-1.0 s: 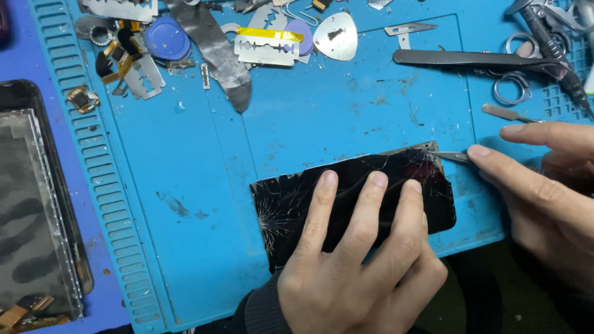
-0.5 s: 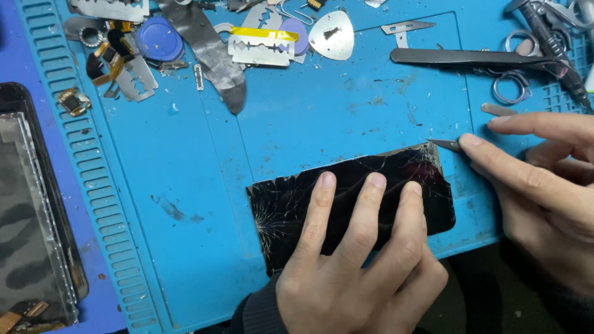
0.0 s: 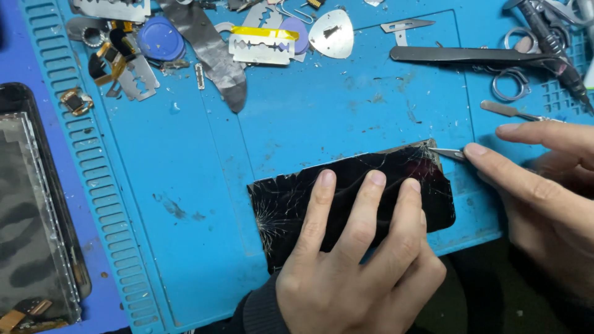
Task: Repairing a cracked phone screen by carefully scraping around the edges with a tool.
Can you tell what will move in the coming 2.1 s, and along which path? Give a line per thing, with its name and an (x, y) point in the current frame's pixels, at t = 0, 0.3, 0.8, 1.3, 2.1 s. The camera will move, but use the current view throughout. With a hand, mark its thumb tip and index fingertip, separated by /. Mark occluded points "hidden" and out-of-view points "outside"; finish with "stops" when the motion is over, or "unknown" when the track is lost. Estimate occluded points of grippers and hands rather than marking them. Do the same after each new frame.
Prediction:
metal scalpel: (454, 154) (455, 156) (456, 156) (453, 154) (461, 139)
left hand: (414, 226)/(413, 231) (414, 228)/(414, 233) (416, 229)/(415, 233) (422, 232)/(416, 235) (420, 232)/(415, 245)
right hand: (501, 190)/(472, 159) (508, 189)/(474, 162) (508, 190)/(471, 157) (497, 191)/(468, 159) (504, 170)/(479, 138)

